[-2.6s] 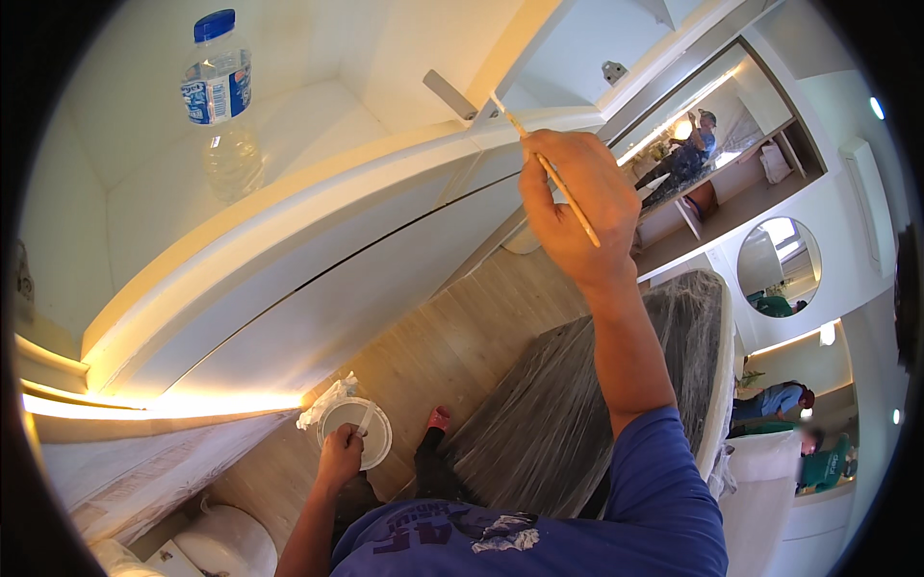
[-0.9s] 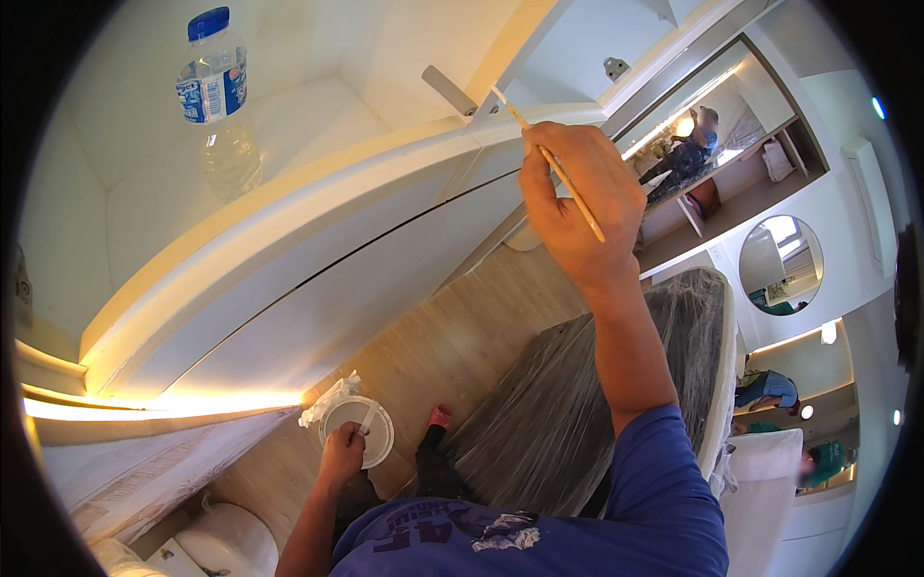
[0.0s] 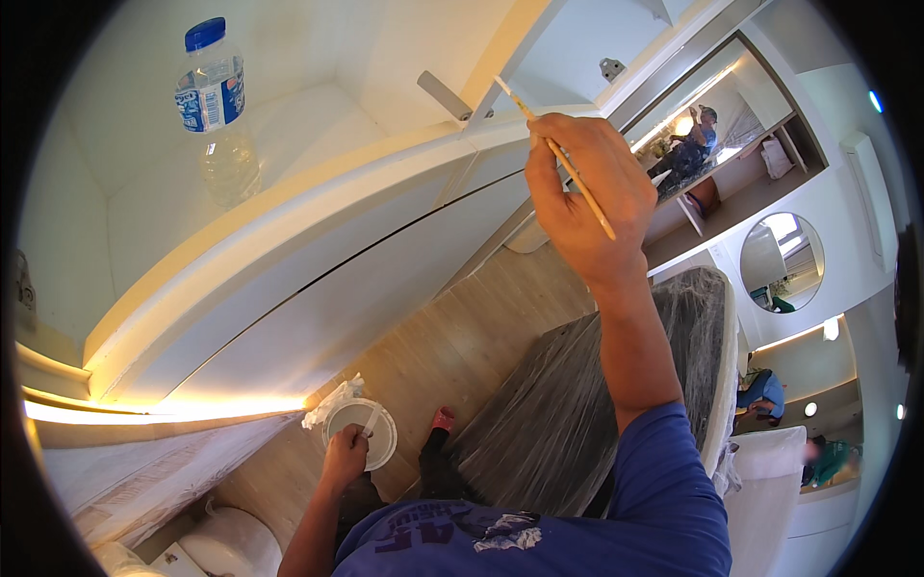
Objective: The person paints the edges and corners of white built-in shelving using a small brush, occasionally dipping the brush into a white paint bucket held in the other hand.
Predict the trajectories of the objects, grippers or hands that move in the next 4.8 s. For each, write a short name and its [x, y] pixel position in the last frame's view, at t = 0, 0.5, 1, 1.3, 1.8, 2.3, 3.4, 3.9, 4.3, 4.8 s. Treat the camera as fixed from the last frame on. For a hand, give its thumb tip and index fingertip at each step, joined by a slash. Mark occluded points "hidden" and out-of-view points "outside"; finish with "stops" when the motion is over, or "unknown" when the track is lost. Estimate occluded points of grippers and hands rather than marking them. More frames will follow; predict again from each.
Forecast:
thin wooden paintbrush: [557, 153] [560, 149] [549, 165] [563, 152] [524, 177] [557, 154] [566, 142] [545, 158] [553, 156] [613, 188]
right hand: [547, 142]/[546, 128] [550, 139]/[550, 126] [540, 152]/[539, 139] [553, 140]/[554, 127] [523, 168]/[520, 159] [547, 140]/[547, 129] [555, 129]/[557, 117] [538, 142]/[538, 133] [542, 138]/[544, 129] [613, 184]/[607, 170]

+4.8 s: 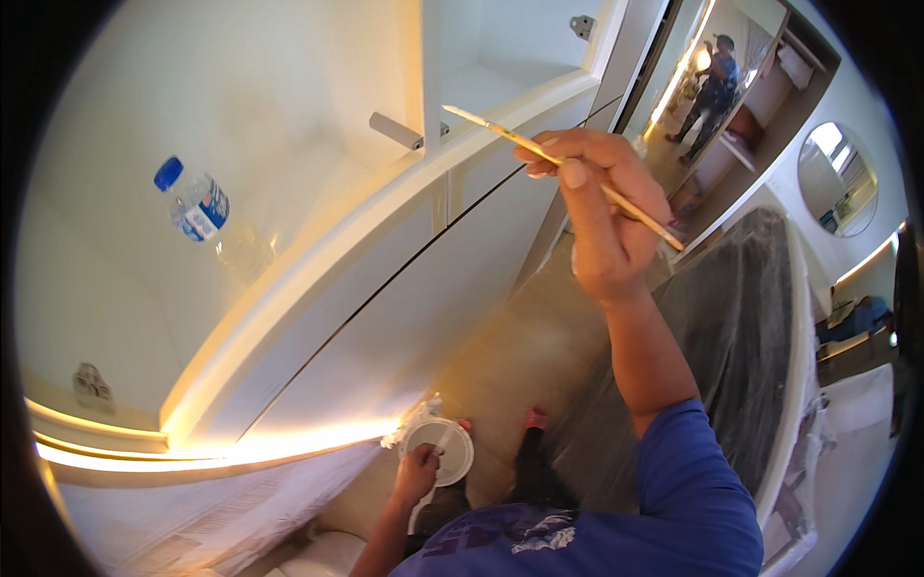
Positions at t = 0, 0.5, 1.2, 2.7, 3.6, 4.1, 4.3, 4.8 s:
thin wooden paintbrush: [566, 169] [601, 261] [704, 370] hidden hidden [703, 353] [709, 339] [732, 309]
white paint bucket with rag: [436, 452] [446, 452] [528, 385] [699, 392] [586, 357] [583, 362] [576, 355] [532, 370]
left hand: [434, 455]/[438, 453] [445, 446]/[445, 453] [538, 368]/[537, 381] [724, 345]/[711, 358] [582, 285]/[580, 301] [630, 304]/[623, 311] [625, 302]/[617, 306] [576, 336]/[565, 342]
right hand: [564, 164]/[552, 151] [604, 257]/[599, 248] [703, 377]/[697, 372] [659, 404]/[654, 399] [652, 376]/[635, 365] [702, 353]/[701, 351] [716, 332]/[714, 332] [751, 304]/[739, 300]

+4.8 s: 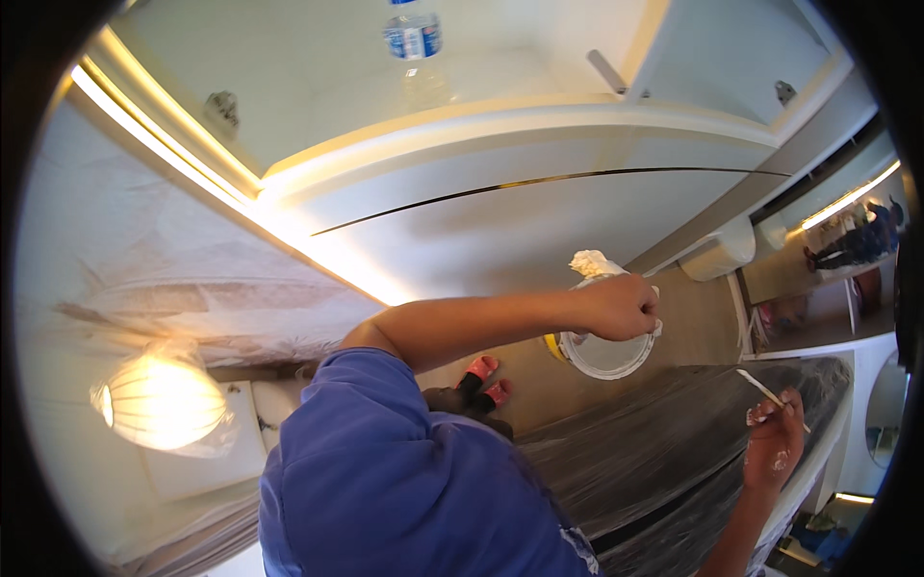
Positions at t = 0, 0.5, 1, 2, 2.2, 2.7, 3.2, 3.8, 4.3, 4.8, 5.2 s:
thin wooden paintbrush: [775, 400] [788, 358] [832, 229] [684, 111] [680, 105] [681, 106] [679, 106] [677, 104] [675, 109] [669, 113] [685, 97]
white paint bucket with rag: [603, 332] [529, 349] [493, 353] [491, 373] [481, 373] stops
left hand: [654, 328]/[641, 328] [561, 346]/[551, 345] [514, 358]/[506, 356] [502, 388]/[498, 386] [494, 393]/[492, 391] [491, 391]/[490, 389] stops
right hand: [791, 407]/[785, 398] [800, 376]/[797, 359] [842, 258]/[840, 231] [685, 102]/[680, 84] [684, 96]/[676, 77] [687, 96]/[678, 74] [687, 98]/[675, 72] [686, 97]/[673, 70] [681, 101]/[668, 75] [675, 104]/[664, 84] [689, 88]/[677, 63]

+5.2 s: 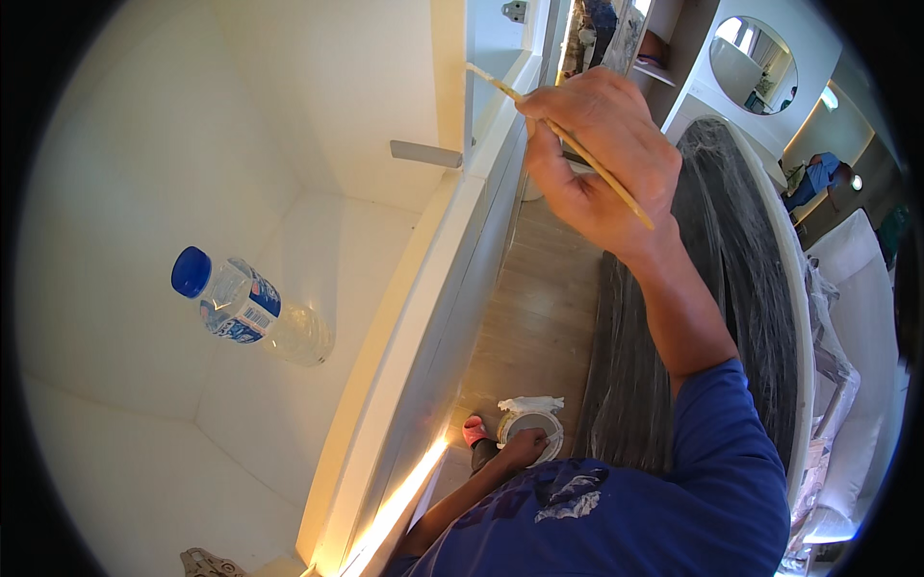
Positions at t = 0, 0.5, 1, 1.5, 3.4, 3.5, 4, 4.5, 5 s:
thin wooden paintbrush: [562, 136] [553, 157] [545, 162] [558, 148] [534, 200] [536, 203] [544, 172] [531, 207] [555, 152]
right hand: [547, 119]/[537, 108] [540, 142]/[529, 131] [533, 145]/[524, 136] [540, 130]/[534, 121] [525, 182]/[517, 180] [525, 183]/[517, 181] [533, 153]/[525, 147] [521, 188]/[514, 185] [541, 135]/[532, 127]

